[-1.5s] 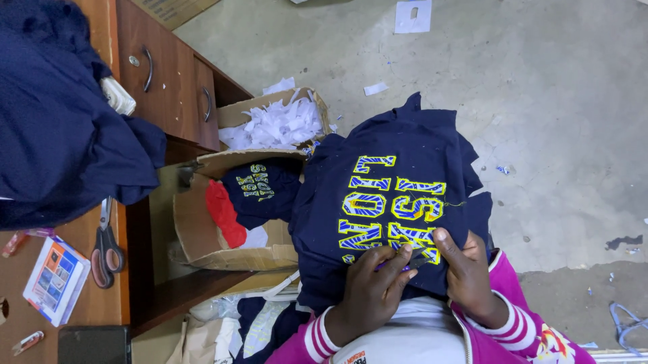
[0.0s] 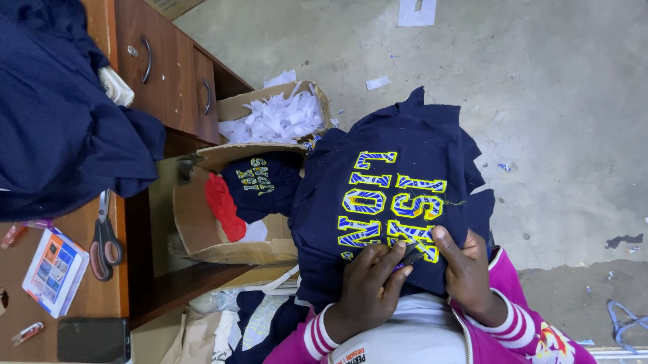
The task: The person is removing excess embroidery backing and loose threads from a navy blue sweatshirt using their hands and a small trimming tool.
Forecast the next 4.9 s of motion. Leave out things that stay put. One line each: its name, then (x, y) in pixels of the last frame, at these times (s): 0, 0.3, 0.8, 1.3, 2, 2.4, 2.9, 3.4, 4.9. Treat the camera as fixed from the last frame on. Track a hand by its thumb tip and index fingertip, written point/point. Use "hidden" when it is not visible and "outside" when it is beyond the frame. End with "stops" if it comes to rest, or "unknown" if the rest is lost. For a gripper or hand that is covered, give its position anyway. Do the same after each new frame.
right hand: (438, 232)/(423, 233) (437, 231)/(423, 228) (439, 233)/(424, 230) (439, 234)/(426, 243) (440, 234)/(425, 237) (433, 238)/(416, 245) (440, 236)/(422, 236) (435, 241)/(424, 252) (448, 232)/(427, 233)

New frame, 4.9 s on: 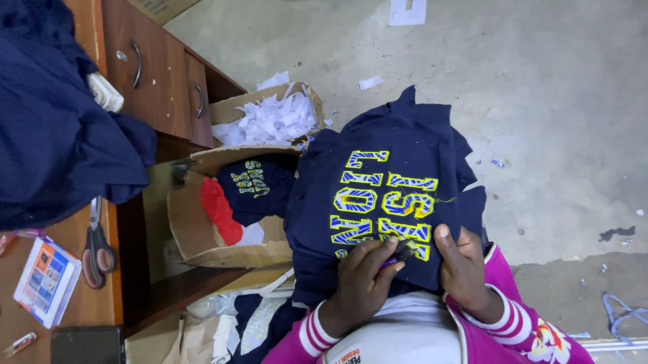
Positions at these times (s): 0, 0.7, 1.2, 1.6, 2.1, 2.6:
small purple thread snips: (397, 256) (379, 255) (402, 249) (400, 246) (404, 245) (395, 243)
left hand: (401, 263)/(395, 240) (387, 258)/(378, 234) (411, 259)/(408, 239) (406, 253)/(399, 232) (409, 253)/(403, 230) (403, 249)/(396, 227)
right hand: (441, 228)/(420, 230) (429, 255)/(421, 255) (432, 217)/(425, 210) (433, 233)/(423, 239) stops

